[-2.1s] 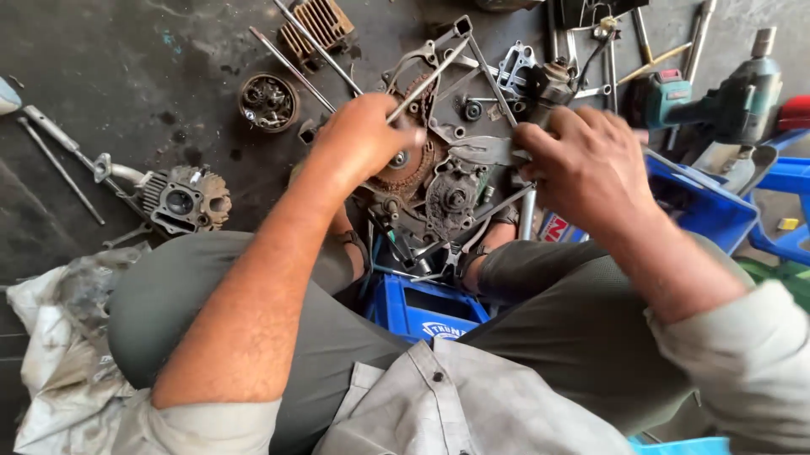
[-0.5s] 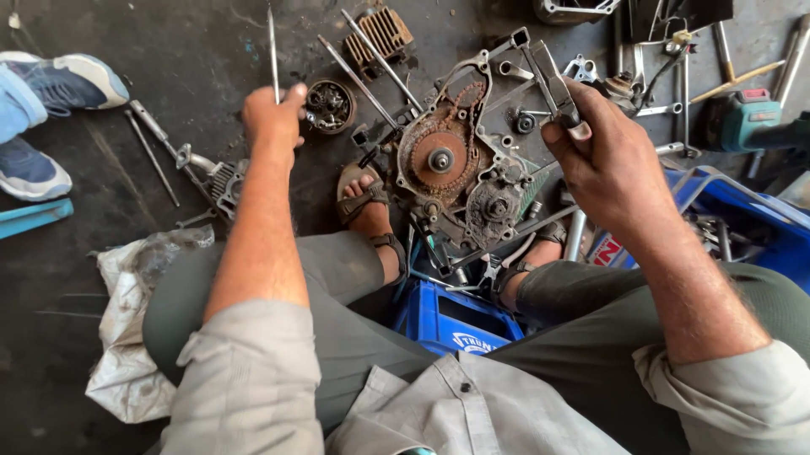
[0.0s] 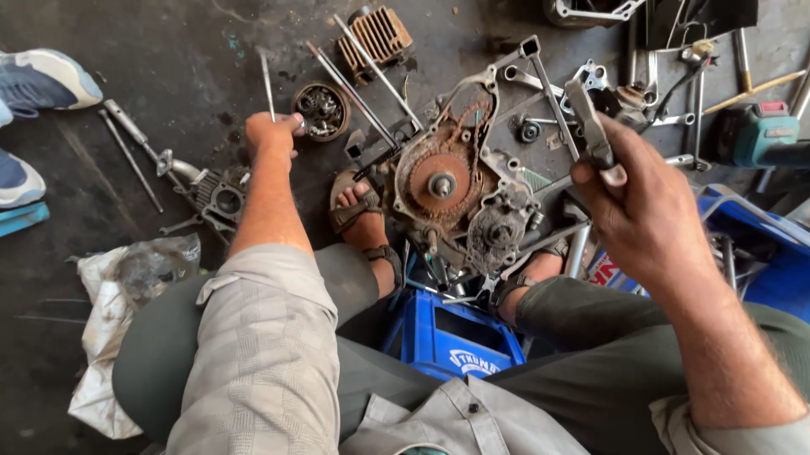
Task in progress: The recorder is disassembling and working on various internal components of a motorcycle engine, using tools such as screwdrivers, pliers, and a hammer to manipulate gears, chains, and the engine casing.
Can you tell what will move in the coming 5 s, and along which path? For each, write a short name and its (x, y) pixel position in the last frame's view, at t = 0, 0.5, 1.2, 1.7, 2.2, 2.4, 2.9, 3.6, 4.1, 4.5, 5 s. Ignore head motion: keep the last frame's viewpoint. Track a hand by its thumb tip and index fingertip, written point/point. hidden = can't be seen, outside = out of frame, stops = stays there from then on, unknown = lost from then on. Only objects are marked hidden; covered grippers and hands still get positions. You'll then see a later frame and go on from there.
green-handled screwdriver: (271, 107) (279, 110) (281, 103) (277, 103) (254, 61) (284, 34) (503, 115) (706, 91) (684, 88) stops
pliers with pinkish handles: (600, 152) (585, 157) (581, 157) (580, 155) (594, 148) (611, 136) (617, 115) (737, 112) (710, 110) (711, 115) (711, 120)
rusty sprocket with chain: (442, 185) (442, 185) (442, 185) (442, 185) (442, 185) (442, 185) (442, 185) (440, 159) (433, 165) stops
left hand: (297, 117)/(293, 123) (301, 118)/(295, 124) (299, 121)/(296, 115) (296, 117)/(292, 113) (280, 66)/(274, 65) (317, 35)/(307, 46) (519, 138)/(516, 124) (458, 186)/(410, 123) (447, 197)/(408, 128) (448, 190)/(407, 125) (443, 191)/(406, 123)
right hand: (573, 172)/(591, 115) (562, 177)/(577, 124) (561, 177)/(572, 119) (562, 175)/(571, 114) (579, 169)/(594, 111) (591, 164)/(612, 105) (591, 147)/(589, 118) (699, 108)/(689, 95) (686, 103)/(671, 97) (690, 103)/(678, 95) (694, 106)/(679, 94)

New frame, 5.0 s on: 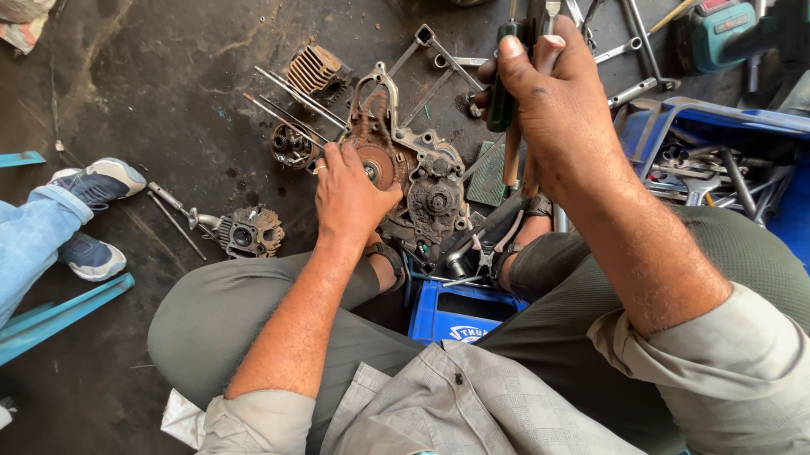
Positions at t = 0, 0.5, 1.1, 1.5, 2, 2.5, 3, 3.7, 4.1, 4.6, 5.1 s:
green-handled screwdriver: (508, 34) (507, 32) (477, 68) (445, 116) (444, 118) (437, 120) (440, 122) (449, 117) (442, 125) (450, 118) (488, 87)
pliers with pinkish handles: (542, 51) (541, 51) (511, 73) (469, 116) (467, 118) (462, 121) (465, 123) (484, 117) (472, 121) (481, 119) (519, 99)
rusty sprocket with chain: (372, 169) (369, 168) (361, 166) (368, 179) (370, 175) (374, 173) (375, 175) (379, 167) (383, 169) (382, 166) (396, 173)
left hand: (397, 190)/(344, 144) (396, 189)/(339, 144) (404, 187)/(324, 124) (410, 206)/(324, 122) (408, 198)/(326, 130) (413, 198)/(334, 147) (418, 201)/(333, 133) (417, 208)/(381, 163) (415, 210)/(373, 155) (418, 209)/(379, 153) (344, 169)/(398, 152)
right hand: (512, 47)/(509, 39) (507, 46)/(505, 42) (451, 87)/(474, 73) (421, 148)/(425, 129) (421, 149)/(419, 126) (419, 153)/(421, 129) (422, 155)/(426, 132) (427, 154)/(433, 93) (423, 156)/(437, 79) (425, 152)/(430, 95) (455, 116)/(469, 93)

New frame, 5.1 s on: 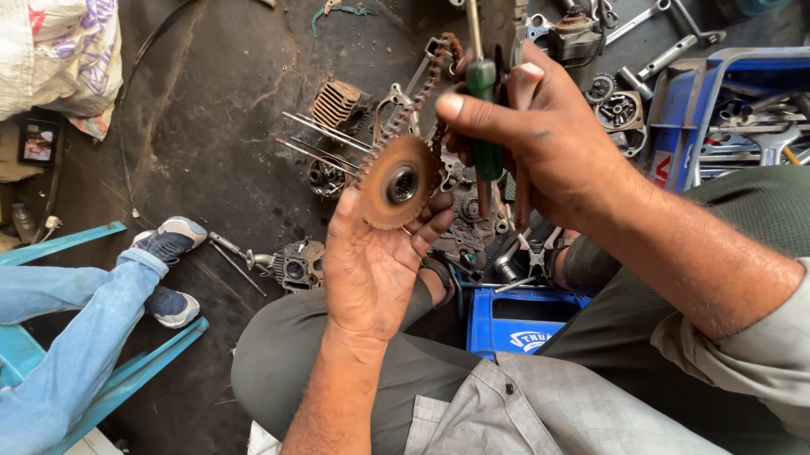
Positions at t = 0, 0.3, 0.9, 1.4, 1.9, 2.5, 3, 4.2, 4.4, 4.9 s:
green-handled screwdriver: (480, 71) (491, 59) (488, 63) (511, 22) (510, 26) (519, 38) (519, 37) (473, 44) (471, 46) (474, 53)
pliers with pinkish handles: (516, 76) (526, 69) (524, 70) (549, 38) (549, 42) (555, 47) (557, 46) (498, 50) (493, 51) (497, 58)
rusty sprocket with chain: (399, 183) (393, 182) (402, 183) (412, 178) (403, 183) (407, 194) (222, 164) (308, 193) stops
left hand: (346, 190)/(403, 159) (332, 189)/(401, 160) (353, 195)/(397, 160) (384, 208)/(397, 158) (413, 222)/(377, 160) (455, 230)/(362, 184) (273, 174)/(171, 157) (290, 194)/(311, 195) (293, 192)/(312, 194) (295, 189)/(313, 192)
right hand: (448, 110)/(462, 82) (461, 94)/(471, 65) (458, 97)/(465, 64) (471, 61)/(487, 36) (473, 66)/(492, 37) (479, 75)/(495, 41) (487, 72)/(491, 46) (455, 73)/(457, 50) (455, 79)/(455, 59) (458, 84)/(463, 65)

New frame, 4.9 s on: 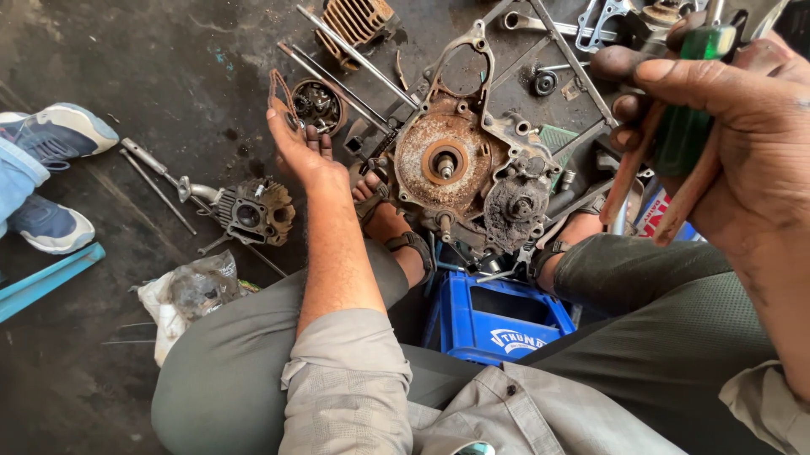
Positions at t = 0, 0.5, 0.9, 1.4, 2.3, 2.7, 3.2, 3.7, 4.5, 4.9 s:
green-handled screwdriver: (709, 38) (703, 42) (700, 41) (706, 42) (710, 39) (697, 51) (696, 51) (686, 42) outside outside
pliers with pinkish handles: (747, 61) (737, 66) (727, 66) (744, 64) (743, 50) (729, 62) (728, 63) (717, 62) outside outside
rusty sprocket with chain: (286, 114) (283, 114) (284, 121) (281, 123) (223, 102) (249, 140) (268, 145) (293, 159) stops
left hand: (270, 113)/(289, 120) (266, 113)/(286, 113) (266, 122)/(290, 115) (263, 125)/(285, 118) (238, 86)/(209, 116) (268, 131)/(245, 157) (286, 137)/(273, 167) (317, 160)/(307, 179) outside outside
right hand: (660, 75)/(664, 46) (660, 81)/(670, 44) (652, 82)/(663, 40) (659, 78)/(674, 40) (662, 72)/(672, 42) (656, 81)/(665, 48) (657, 82)/(665, 44) (638, 73)/(649, 42) outside/(795, 36) (798, 23)/(777, 22)

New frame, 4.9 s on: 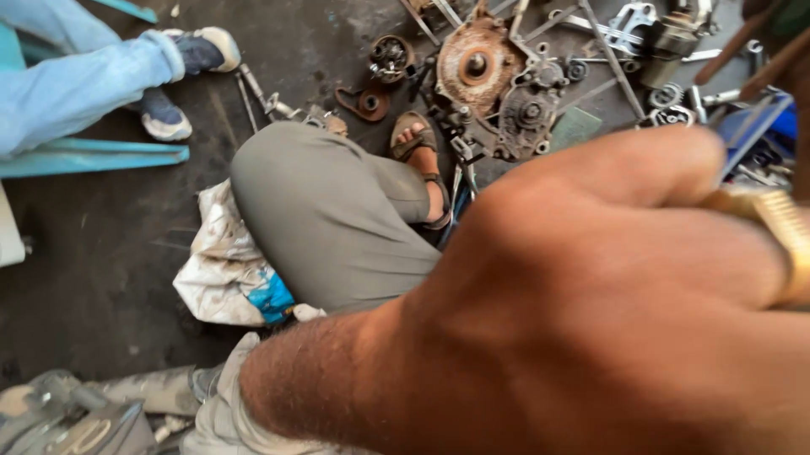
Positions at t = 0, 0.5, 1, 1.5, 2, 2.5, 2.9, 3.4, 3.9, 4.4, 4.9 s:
green-handled screwdriver: (754, 8) (755, 12) (756, 16) (746, 1) (724, 31) (699, 24) (699, 26) (667, 35) (596, 146) hidden hidden
pliers with pinkish handles: (753, 61) (721, 28) (725, 55) (719, 43) (703, 64) (679, 57) (681, 57) (679, 44) (607, 149) (556, 209) (546, 224)
left hand: (694, 273)/(638, 155) (591, 165)/(545, 92) (460, 88)/(450, 87) (463, 98)/(448, 114) (471, 99)/(455, 112) (469, 102)/(455, 115) (471, 99)/(458, 114) (454, 84)/(435, 100) outside outside outside
right hand: outside (701, 15)/(689, 22) outside outside outside outside outside (647, 24)/(663, 3) (587, 129)/(591, 141) (555, 174)/(564, 186) (543, 210)/(541, 227)

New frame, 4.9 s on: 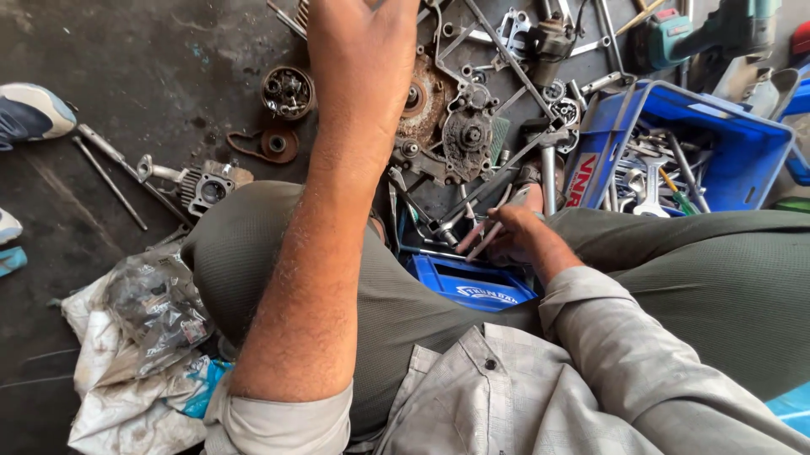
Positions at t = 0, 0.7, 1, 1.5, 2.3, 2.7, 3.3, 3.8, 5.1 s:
engine crankcase with long studs: (434, 111) (434, 111) (434, 111) (434, 111) (434, 142) (437, 141) (441, 151) (458, 130) (502, 53)
left hand: outside/(393, 8) outside (348, 38)/(308, 59) (343, 18)/(306, 63) (341, 28)/(319, 48) (341, 27)/(321, 50) (346, 55)/(309, 72) (327, 52)/(305, 71) (344, 127)/(366, 107)
right hand: (491, 212)/(491, 228) (527, 133)/(547, 122) (509, 93)/(519, 113) (532, 101)/(514, 133) (509, 143)/(500, 175) (507, 141)/(500, 170) (504, 143)/(472, 156) (536, 100)/(496, 113) outside

